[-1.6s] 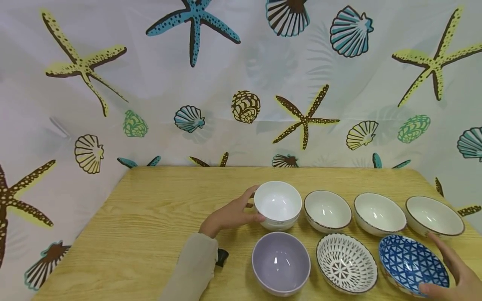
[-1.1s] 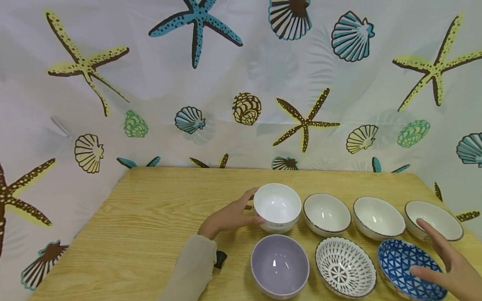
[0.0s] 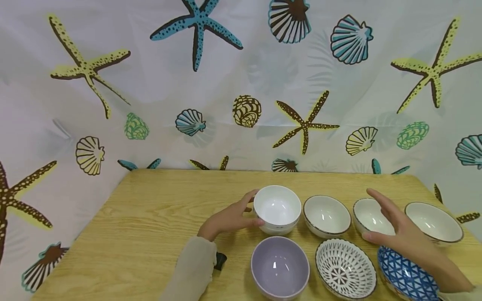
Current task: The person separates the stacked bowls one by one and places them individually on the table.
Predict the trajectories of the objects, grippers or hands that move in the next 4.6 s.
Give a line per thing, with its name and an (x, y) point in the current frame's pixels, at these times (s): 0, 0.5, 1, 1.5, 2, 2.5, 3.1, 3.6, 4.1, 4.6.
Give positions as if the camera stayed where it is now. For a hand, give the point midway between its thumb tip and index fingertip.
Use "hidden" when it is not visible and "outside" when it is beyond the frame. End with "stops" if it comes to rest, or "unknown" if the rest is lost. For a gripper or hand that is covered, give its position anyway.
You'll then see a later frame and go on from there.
right hand: (340, 202) (318, 196) (302, 193) (287, 194) (279, 197) (273, 200) (269, 201) stops

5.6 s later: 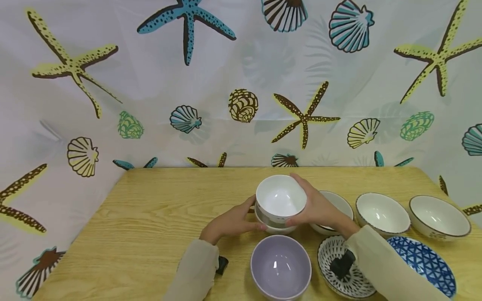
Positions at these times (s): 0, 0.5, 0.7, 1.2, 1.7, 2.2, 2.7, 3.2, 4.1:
white ceramic bowl: (281, 199) (289, 195) (295, 194) (312, 194) (327, 198) (346, 202) (363, 207) (384, 214) (413, 227)
right hand: (271, 190) (279, 187) (283, 187) (299, 187) (313, 190) (330, 194) (343, 199) (363, 206) (389, 216)

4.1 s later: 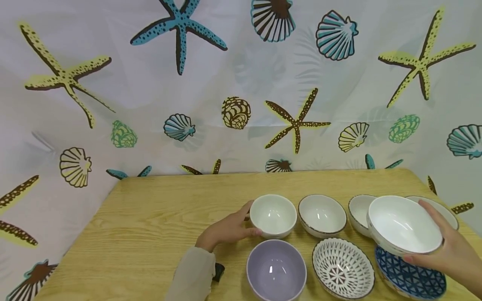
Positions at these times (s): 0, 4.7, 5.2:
white ceramic bowl: (404, 227) hidden (468, 267)

